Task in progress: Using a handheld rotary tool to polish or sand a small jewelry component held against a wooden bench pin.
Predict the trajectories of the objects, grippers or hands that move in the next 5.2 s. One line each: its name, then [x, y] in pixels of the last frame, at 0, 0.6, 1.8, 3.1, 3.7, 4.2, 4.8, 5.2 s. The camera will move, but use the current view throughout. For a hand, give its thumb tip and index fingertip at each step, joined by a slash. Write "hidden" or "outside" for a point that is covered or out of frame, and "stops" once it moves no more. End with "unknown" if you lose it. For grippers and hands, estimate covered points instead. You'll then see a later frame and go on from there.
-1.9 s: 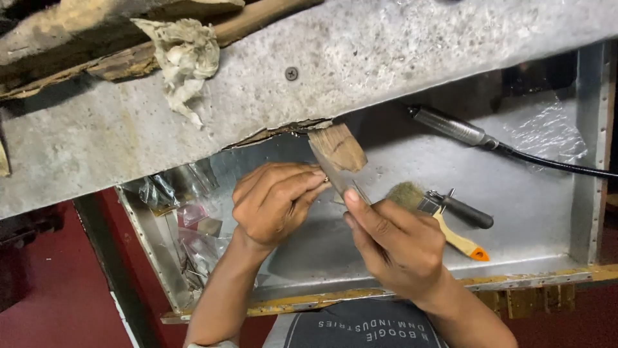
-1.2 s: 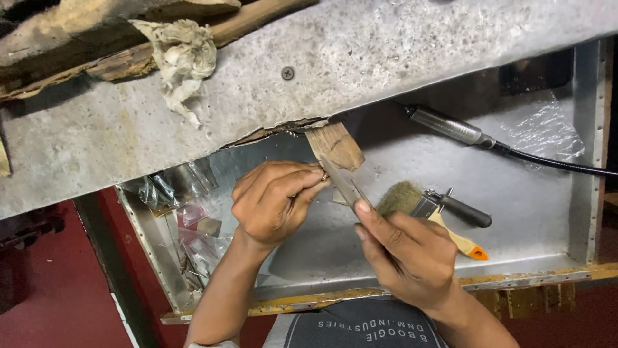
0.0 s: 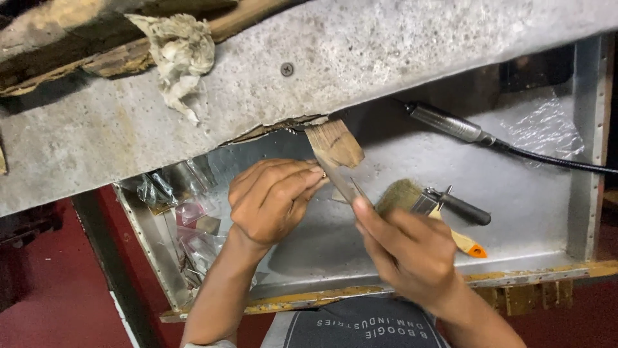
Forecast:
right hand: [363, 215]/[363, 200] [366, 225]/[365, 206] [368, 213]/[356, 198] [377, 219]/[361, 204] [379, 220]/[365, 205] [378, 221]/[365, 208] [384, 222]/[365, 209] [388, 224]/[368, 210]

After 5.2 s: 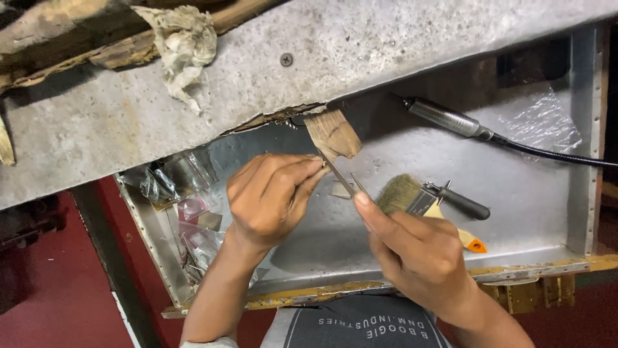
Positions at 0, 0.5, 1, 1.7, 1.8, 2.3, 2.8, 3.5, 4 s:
wide tapered metal file: [343, 181] [342, 191] hidden [341, 192] [347, 198] hidden [445, 172] [464, 184] [464, 184]
thin needle file: [358, 183] [358, 183] [358, 183] [358, 183] [358, 183] [358, 183] [358, 183] [397, 221] [355, 194]
right hand: [385, 214]/[365, 199] [384, 220]/[366, 202] [378, 225]/[378, 205] [367, 211]/[361, 192] [378, 218]/[369, 202] [368, 221]/[366, 201] [440, 194]/[443, 176] [412, 242]/[411, 232] [373, 224]/[372, 207]

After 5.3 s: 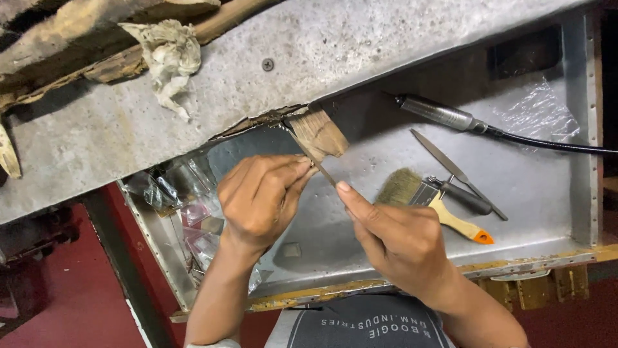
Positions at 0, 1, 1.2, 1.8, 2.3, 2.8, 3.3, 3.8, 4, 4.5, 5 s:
small gold jewelry piece: [313, 163] [312, 164] [313, 164] [310, 163] [285, 211] [287, 191] [303, 162] stops
thin needle file: [323, 171] [327, 175] [338, 185] [412, 226] [372, 263] stops
silver rotary tool handpiece: [438, 113] [438, 113] [438, 113] [438, 113] [456, 147] [463, 261] [377, 243] [383, 217] [381, 217] stops
left hand: [313, 167]/[301, 168] [312, 166]/[300, 169] [313, 167]/[301, 170] [308, 164]/[306, 164] [286, 209]/[281, 203] [293, 202]/[283, 175] [297, 171]/[305, 153] [296, 169]/[308, 158] [294, 168]/[307, 156] stops
right hand: [362, 206]/[346, 189] [371, 210]/[350, 194] [377, 216]/[358, 200] [419, 211]/[428, 211] [449, 151]/[465, 125] [490, 259]/[461, 261] [347, 223]/[367, 188] [364, 205]/[373, 177] [362, 206]/[372, 178] stops

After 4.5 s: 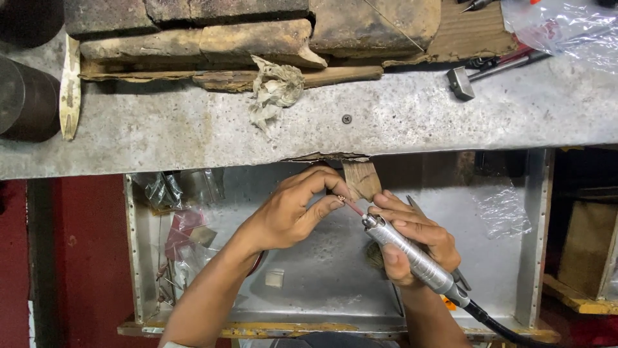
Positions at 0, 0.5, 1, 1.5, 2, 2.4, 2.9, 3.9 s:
small gold jewelry piece: [341, 198] [340, 197] [340, 198] [339, 198] [341, 199] [340, 199] [340, 199] [348, 240]
silver rotary tool handpiece: [413, 257] [411, 254] [411, 253] [410, 252] [411, 252] [412, 251] [412, 251] [460, 278]
left hand: [338, 201]/[348, 192] [336, 198]/[346, 192] [335, 198]/[345, 193] [337, 199]/[345, 192] [337, 199]/[345, 192] [336, 199]/[345, 192] [336, 199]/[345, 194] [353, 260]/[357, 230]
right hand: [389, 244]/[398, 224] [389, 245]/[398, 223] [390, 244]/[397, 224] [386, 244]/[394, 224] [388, 245]/[394, 225] [391, 246]/[395, 226] [389, 245]/[397, 225] [387, 252]/[405, 239]

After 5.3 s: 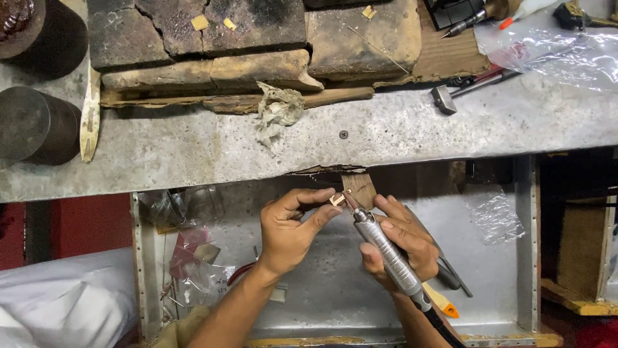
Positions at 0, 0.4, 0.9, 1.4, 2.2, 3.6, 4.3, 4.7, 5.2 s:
left hand: [338, 211]/[329, 193] [338, 213]/[329, 194] [338, 213]/[329, 194] [338, 212]/[329, 194] [336, 210]/[329, 193] [330, 202]/[330, 183] stops

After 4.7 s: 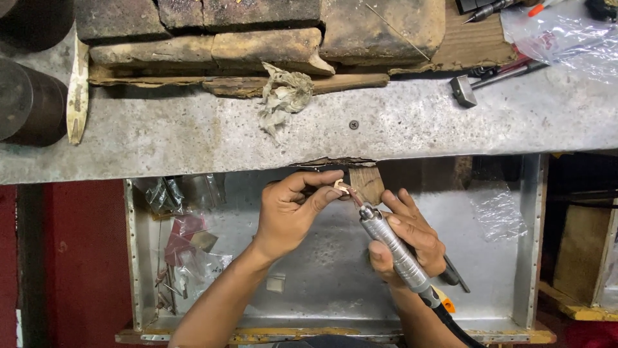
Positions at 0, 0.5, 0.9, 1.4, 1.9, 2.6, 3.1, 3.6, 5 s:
left hand: [335, 195]/[335, 175] [337, 195]/[335, 175] [336, 195]/[336, 173] [335, 198]/[333, 177] [339, 201]/[333, 181] [338, 204]/[333, 184] [339, 204]/[332, 184] [348, 210]/[336, 195] [347, 213]/[335, 198]
right hand: [374, 246]/[393, 223] [371, 248]/[391, 222] [370, 245]/[391, 220] [367, 246]/[389, 220] [369, 246]/[390, 219] [368, 248]/[389, 224] [367, 248]/[390, 222] [386, 254]/[403, 229] [372, 249]/[393, 225]

